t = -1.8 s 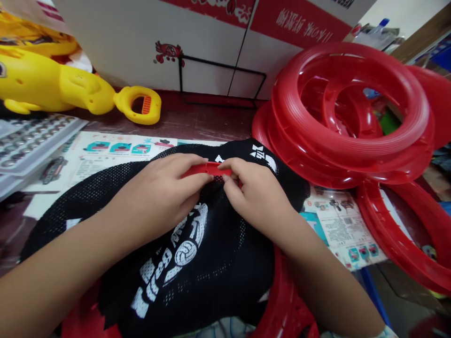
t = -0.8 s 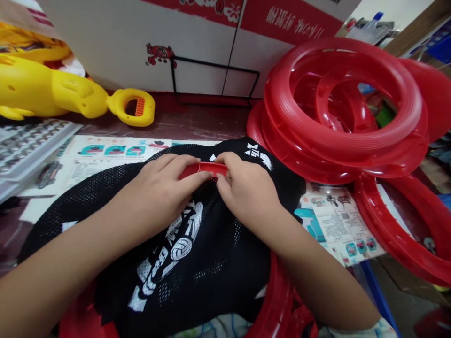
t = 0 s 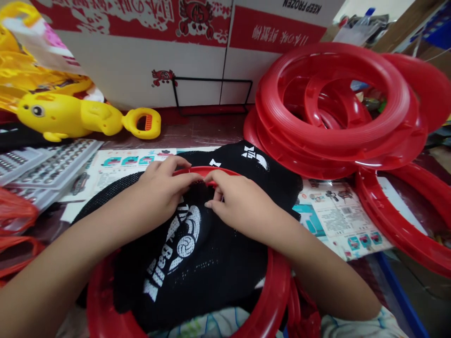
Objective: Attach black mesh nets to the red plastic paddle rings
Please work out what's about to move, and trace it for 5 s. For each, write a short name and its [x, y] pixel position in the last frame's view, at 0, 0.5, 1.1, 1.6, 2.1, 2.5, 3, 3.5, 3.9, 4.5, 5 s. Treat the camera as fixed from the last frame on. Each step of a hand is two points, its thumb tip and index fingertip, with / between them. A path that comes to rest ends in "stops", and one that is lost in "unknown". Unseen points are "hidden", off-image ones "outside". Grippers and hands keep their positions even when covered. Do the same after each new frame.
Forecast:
red plastic paddle ring: [201, 172] [201, 169] [192, 170] [191, 170] [194, 170] [196, 170] [201, 168] [200, 168] [200, 169] [202, 171] [203, 171]
left hand: [180, 183]/[201, 177] [167, 192]/[177, 183] [181, 182]/[183, 188] [183, 177]/[182, 184] [184, 174]/[182, 183] [184, 176]/[186, 175] [188, 185]/[201, 174] [187, 188]/[200, 176] [188, 189]/[200, 177] stops
right hand: [211, 200]/[206, 186] [197, 196]/[202, 195] [209, 186]/[187, 190] [204, 183]/[187, 183] [207, 182]/[189, 178] [214, 176]/[201, 169] [221, 172]/[212, 169] [220, 170]/[212, 168] [220, 171]/[212, 168] [223, 173]/[218, 164] [224, 170]/[220, 160]

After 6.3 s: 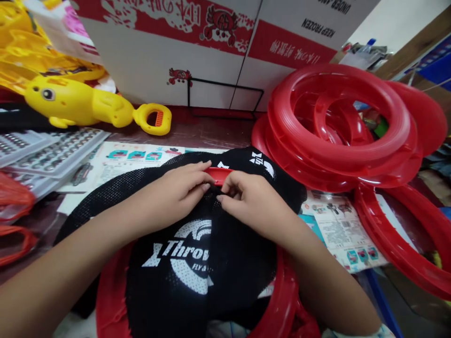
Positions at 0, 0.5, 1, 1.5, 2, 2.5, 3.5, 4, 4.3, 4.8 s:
red plastic paddle ring: [218, 176] [212, 178] [212, 179] [211, 178] [210, 179] [214, 178] [214, 179] [211, 180] [209, 182] [215, 178]
left hand: [209, 186]/[215, 187] [205, 184]/[200, 194] [204, 183]/[197, 194] [202, 182]/[195, 195] [201, 181]/[196, 193] [202, 187]/[208, 187] [202, 190]/[205, 191] [198, 194]/[217, 185] [193, 198]/[217, 187] [180, 196]/[200, 184]
right hand: [224, 196]/[223, 197] [225, 189]/[212, 192] [225, 188]/[214, 191] [225, 187]/[211, 191] [223, 188]/[209, 190] [223, 188]/[214, 191] [229, 181]/[224, 181] [227, 180]/[223, 180] [225, 182]/[219, 182] [230, 197]/[237, 206]

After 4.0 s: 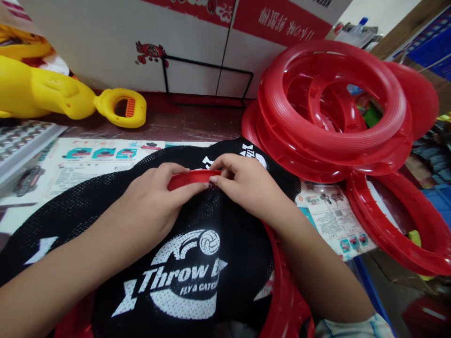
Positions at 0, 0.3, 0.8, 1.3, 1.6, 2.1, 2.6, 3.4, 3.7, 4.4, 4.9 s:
red plastic paddle ring: [197, 177] [195, 179] [201, 174] [206, 176] [196, 182] [196, 180] [198, 180] [201, 185] stops
black mesh net with Throw Ball logo: [185, 272] [184, 276] [179, 271] [180, 279] [180, 297] [183, 292] stops
left hand: [182, 193]/[205, 182] [176, 199]/[205, 184] [161, 197]/[186, 182] [190, 187]/[200, 183] [188, 195]/[189, 197] [188, 188]/[187, 194] [190, 186]/[184, 198] [179, 203]/[213, 195] [180, 203]/[212, 195] [180, 203]/[209, 195] [177, 201]/[208, 190]
right hand: [216, 176]/[211, 176] [213, 178]/[207, 178] [219, 196]/[228, 205] [215, 200]/[217, 206] [210, 198]/[190, 204] [210, 191]/[197, 195] [211, 191]/[203, 198] [227, 190]/[216, 178] [222, 188]/[215, 176] [224, 187]/[214, 173] [222, 179]/[220, 179]

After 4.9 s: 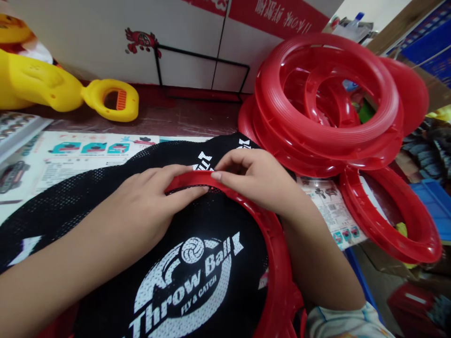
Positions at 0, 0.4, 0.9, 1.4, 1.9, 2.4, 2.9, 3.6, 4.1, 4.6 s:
red plastic paddle ring: [197, 178] [191, 172] [197, 172] [189, 169] [187, 168] [196, 168] [192, 168] [187, 172] [202, 175] [193, 174]
black mesh net with Throw Ball logo: [183, 284] [187, 281] [184, 281] [186, 278] [186, 275] [188, 274] [188, 272] [183, 280] [188, 281] [185, 285]
right hand: [219, 173]/[217, 173] [207, 186]/[220, 202] [208, 203]/[209, 209] [204, 185]/[187, 188] [201, 183]/[190, 180] [213, 174]/[194, 163] [215, 169]/[201, 155] [213, 170]/[230, 183] [207, 204]/[212, 207] [212, 190]/[209, 195]

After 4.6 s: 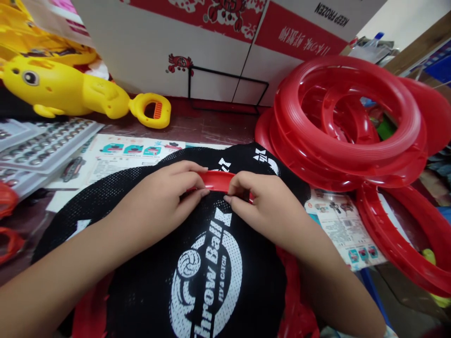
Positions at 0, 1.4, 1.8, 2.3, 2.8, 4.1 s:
black mesh net with Throw Ball logo: [206, 281] [208, 273] [208, 273] [208, 272] [208, 277] [208, 268]
left hand: [205, 187]/[203, 193] [204, 183]/[203, 180] [204, 193]/[213, 180] [202, 195]/[219, 184] [175, 189]/[185, 167] [199, 175]/[192, 181]
right hand: [231, 196]/[229, 200] [231, 183]/[215, 181] [232, 181]/[222, 168] [234, 180]/[223, 171] [236, 201]/[240, 213] [232, 177]/[234, 186]

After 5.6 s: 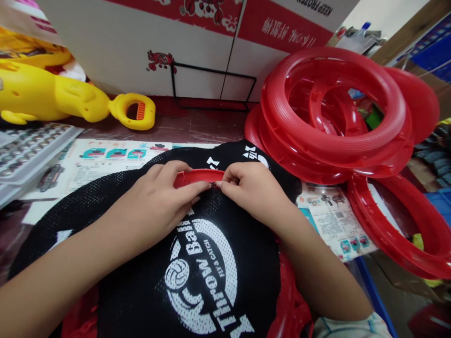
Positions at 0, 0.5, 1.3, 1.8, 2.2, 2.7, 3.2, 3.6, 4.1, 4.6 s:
red plastic paddle ring: [204, 176] [206, 178] [207, 178] [207, 171] [205, 169] [212, 173] [217, 173] stops
black mesh net with Throw Ball logo: [200, 271] [200, 273] [203, 272] [198, 262] [200, 258] [201, 269] stops
left hand: [192, 194]/[209, 183] [192, 197]/[205, 186] [191, 198]/[204, 184] [177, 188]/[184, 175] [176, 186]/[180, 175] [174, 199]/[196, 167] [216, 179]/[214, 185] [214, 178]/[206, 187] stops
right hand: [225, 181]/[225, 190] [235, 193]/[230, 189] [237, 183]/[231, 175] [238, 194]/[243, 198] [230, 195]/[234, 203] [229, 184]/[231, 188] [226, 181]/[228, 184] [226, 182]/[227, 183] [229, 184]/[231, 179] [224, 181]/[227, 173]

